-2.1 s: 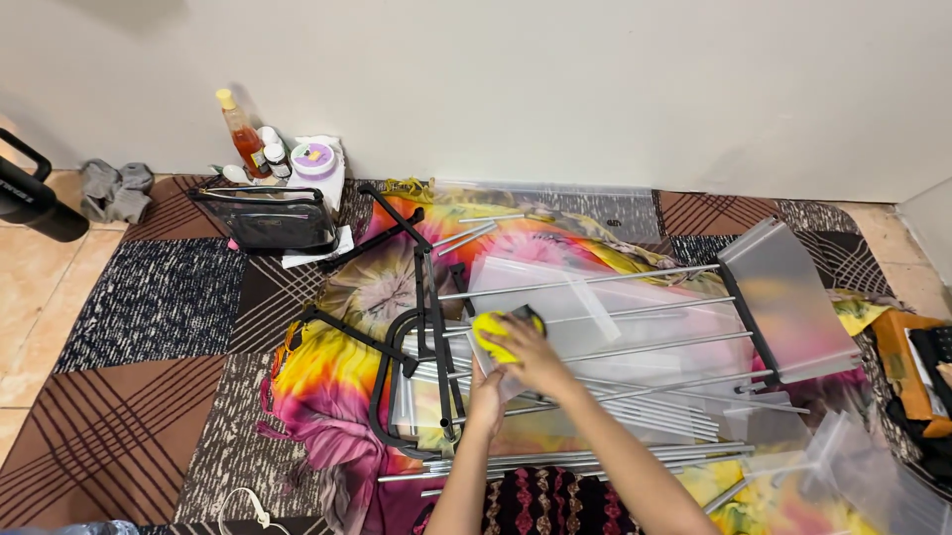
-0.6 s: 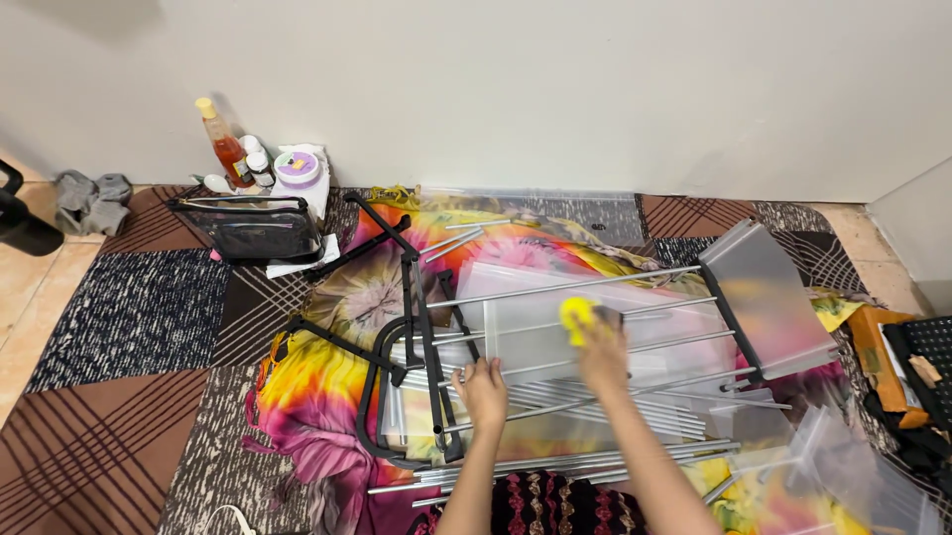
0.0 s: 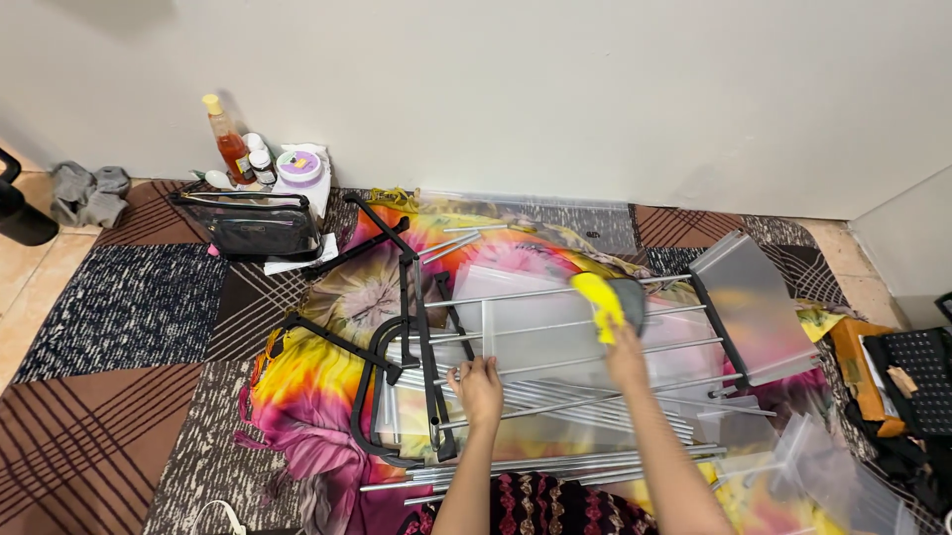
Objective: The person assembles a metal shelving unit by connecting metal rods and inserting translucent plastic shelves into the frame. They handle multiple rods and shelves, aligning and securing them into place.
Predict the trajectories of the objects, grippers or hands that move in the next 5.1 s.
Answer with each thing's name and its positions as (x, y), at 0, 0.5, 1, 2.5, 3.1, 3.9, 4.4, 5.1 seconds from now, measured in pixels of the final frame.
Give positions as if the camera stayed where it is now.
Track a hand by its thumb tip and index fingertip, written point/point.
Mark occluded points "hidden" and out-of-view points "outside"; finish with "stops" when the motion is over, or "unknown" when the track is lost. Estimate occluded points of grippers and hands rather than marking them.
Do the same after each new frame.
yellow and gray cloth: (611, 303) (703, 422) (709, 436) stops
small translucent plastic panel: (544, 336) (552, 336) (544, 344) (498, 389) (544, 340) (553, 327) (543, 340) (530, 352)
left hand: (490, 360)/(490, 365) (505, 358)/(503, 357) (495, 368)/(504, 358) (502, 345)/(506, 340) (502, 391)/(499, 356) (474, 374)/(464, 362) (480, 382)/(479, 375) (481, 397)/(478, 398)
right hand: (607, 345)/(609, 311) (679, 443)/(703, 408) (626, 329)/(614, 319) (578, 363)/(583, 310) (588, 319)/(587, 304) (631, 319)/(628, 308) (614, 318)/(614, 310) (593, 325)/(587, 314)

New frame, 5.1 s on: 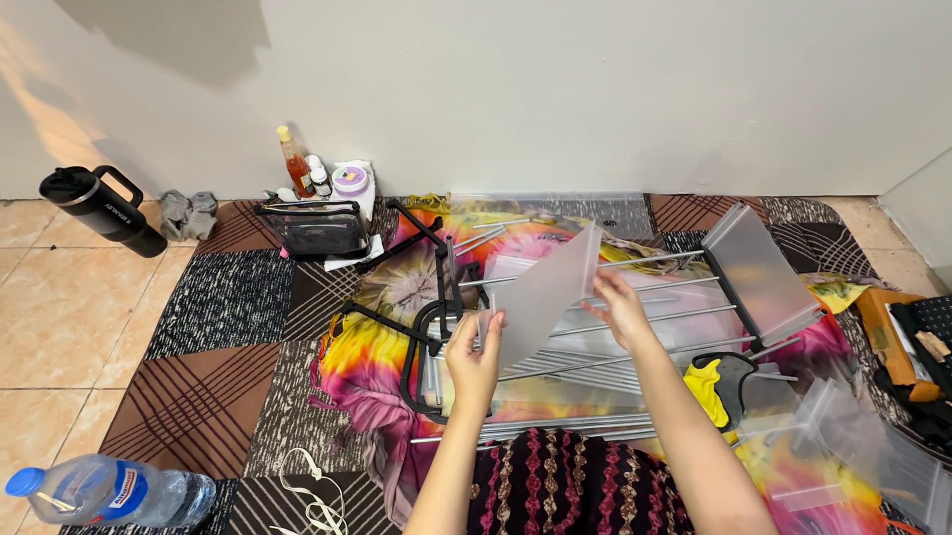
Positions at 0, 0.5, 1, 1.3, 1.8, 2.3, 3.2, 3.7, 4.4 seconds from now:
small translucent plastic panel: (541, 297) (538, 291) (525, 279) (517, 278) (529, 291) (478, 261) (418, 242) (421, 251) (424, 256)
left hand: (499, 318)/(497, 321) (486, 315)/(481, 317) (466, 311)/(466, 310) (456, 312)/(453, 304) (480, 364)/(471, 333) (448, 331)/(444, 316) (384, 299)/(382, 266) (399, 321)/(391, 287) (407, 323)/(399, 294)
right hand: (599, 281)/(594, 273) (592, 283)/(591, 276) (595, 274)/(596, 262) (593, 270)/(598, 253) (597, 218)/(594, 213) (524, 184)/(511, 170) (455, 198)/(443, 190) (448, 217)/(441, 214) (449, 221)/(448, 224)

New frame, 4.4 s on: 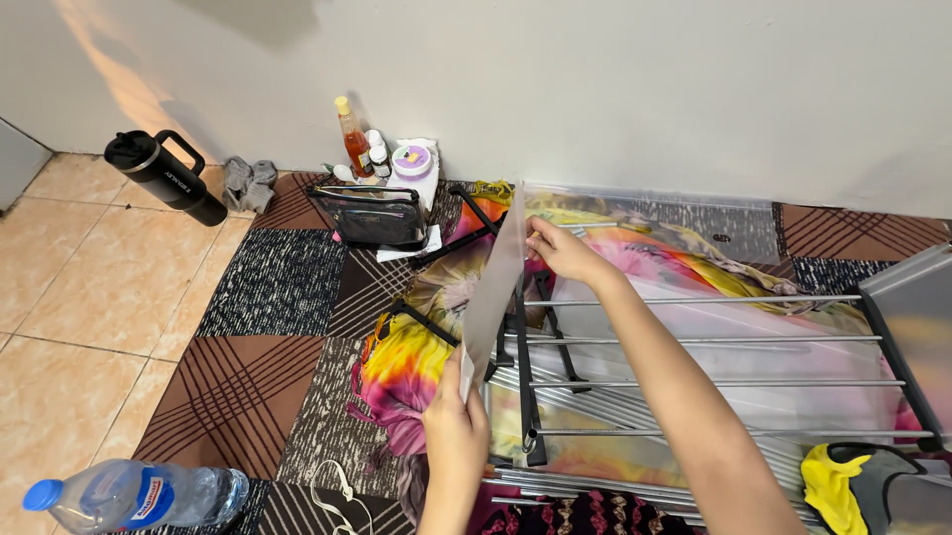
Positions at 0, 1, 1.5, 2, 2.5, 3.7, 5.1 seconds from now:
small translucent plastic panel: (494, 290) (495, 308) (492, 308) (490, 305) (492, 288) (454, 289) (549, 370)
left hand: (467, 385)/(461, 346) (468, 397)/(461, 359) (467, 400)/(459, 360) (466, 399)/(457, 359) (472, 387)/(464, 361) (430, 362)/(426, 349) (507, 401)/(505, 381)
right hand: (527, 242)/(526, 244) (525, 220)/(513, 231) (526, 214)/(516, 230) (516, 212)/(515, 200) (504, 212)/(522, 198) (528, 247)/(519, 242) (562, 401)/(547, 379)

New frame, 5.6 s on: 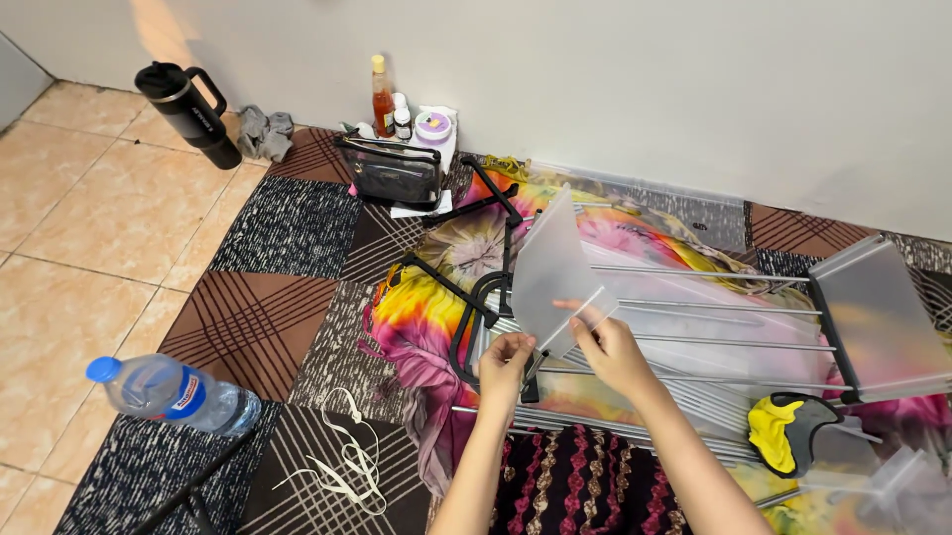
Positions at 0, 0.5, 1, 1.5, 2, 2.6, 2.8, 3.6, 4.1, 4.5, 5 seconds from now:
small translucent plastic panel: (555, 273) (515, 265) (496, 273) (498, 186) (494, 178) (494, 176) (487, 174) (475, 190) (480, 205) (518, 225) (520, 239)
metal rod rack with black ends and attached panel: (674, 324) (674, 324) (682, 319) (681, 292) stops
left hand: (529, 339)/(529, 339) (528, 343)/(526, 343) (539, 371)/(537, 359) (521, 285)/(520, 277) (517, 252)/(522, 247) (527, 256)/(518, 253) (524, 255)/(516, 252) (530, 254)/(522, 252) (529, 275)/(524, 269) (522, 283)/(503, 261) (554, 293)/(534, 267)
right hand: (573, 323)/(558, 305) (554, 338)/(540, 311) (557, 326)/(545, 304) (548, 224)/(535, 213) (543, 223)/(533, 214) (547, 261)/(536, 231) (555, 263)/(542, 229) (543, 259)/(538, 237) (533, 284)/(537, 256) (531, 282)/(542, 277) (529, 313)/(537, 315)

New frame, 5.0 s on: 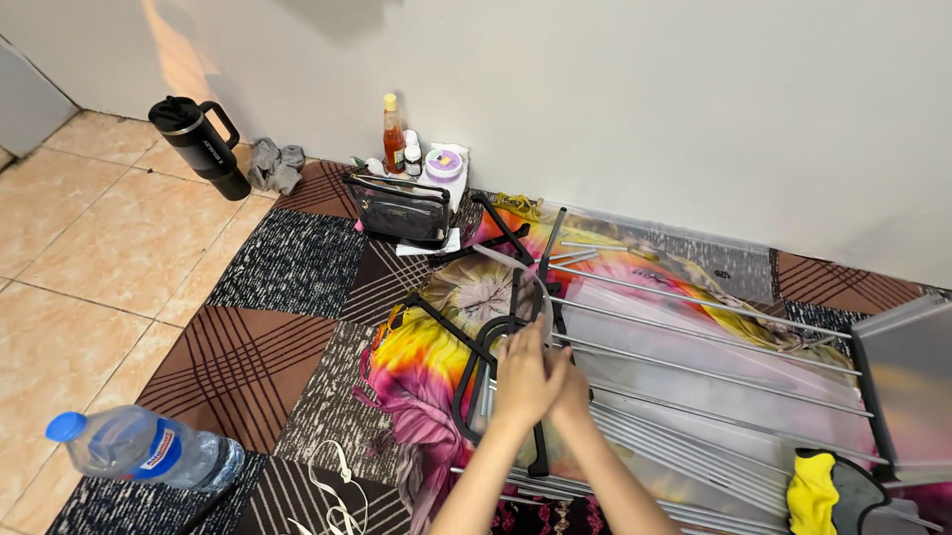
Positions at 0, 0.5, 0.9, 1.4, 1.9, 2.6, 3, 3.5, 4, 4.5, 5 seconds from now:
small translucent plastic panel: (527, 287) (528, 277) (520, 272) (549, 277) (550, 291) (556, 296) (570, 307) (556, 306) (540, 271) (541, 278) (551, 284)
left hand: (560, 351)/(539, 320) (541, 351)/(531, 337) (547, 351)/(522, 327) (534, 352)/(523, 349) (537, 342)/(527, 343) (532, 352)/(527, 353) (512, 373)/(503, 346) (526, 365)/(518, 352) (524, 361)/(516, 355) (527, 364)/(517, 358) (520, 366)/(510, 364)
right hand: (533, 364)/(542, 366) (529, 368)/(535, 372) (546, 376)/(554, 359) (549, 377)/(547, 374) (547, 377)/(545, 373) (546, 376)/(546, 374) (541, 375)/(542, 372) (540, 344)/(540, 335) (540, 337)/(547, 321) (530, 335)/(529, 326) (530, 346)/(529, 328)

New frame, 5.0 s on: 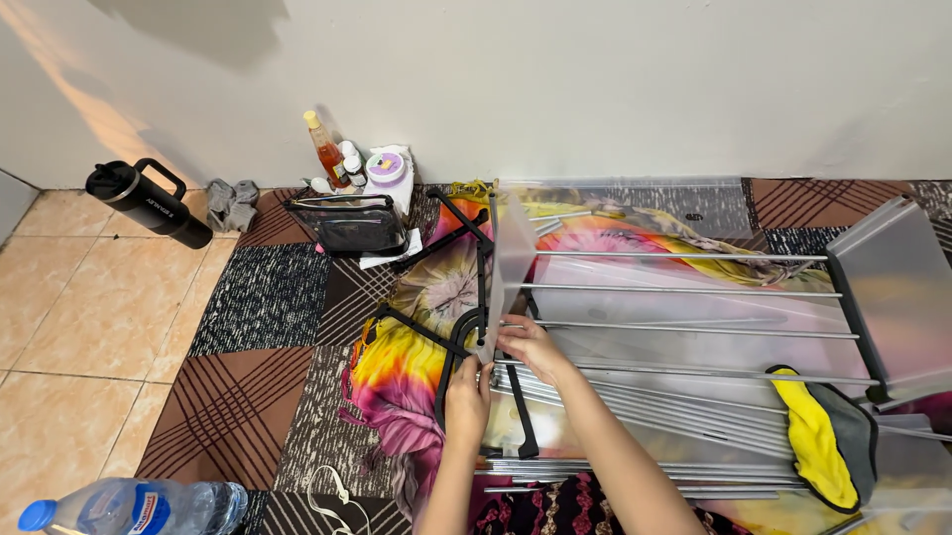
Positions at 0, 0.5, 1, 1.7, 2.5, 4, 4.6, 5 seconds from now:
small translucent plastic panel: (509, 272) (461, 285) (487, 284) (480, 286) (476, 280) (551, 429) (574, 364) (575, 350)
left hand: (487, 364)/(479, 364) (491, 367)/(483, 362) (496, 356)/(490, 355) (499, 365)/(481, 352) (483, 364)/(485, 356) (526, 413)/(505, 374) (494, 386)/(473, 367) (492, 363)/(485, 356)
right hand: (503, 338)/(501, 319) (507, 330)/(496, 312) (550, 346)/(554, 358) (549, 345)/(556, 363) (553, 347)/(565, 371) (548, 346)/(554, 359) (679, 334)/(633, 335) (635, 354)/(634, 342)

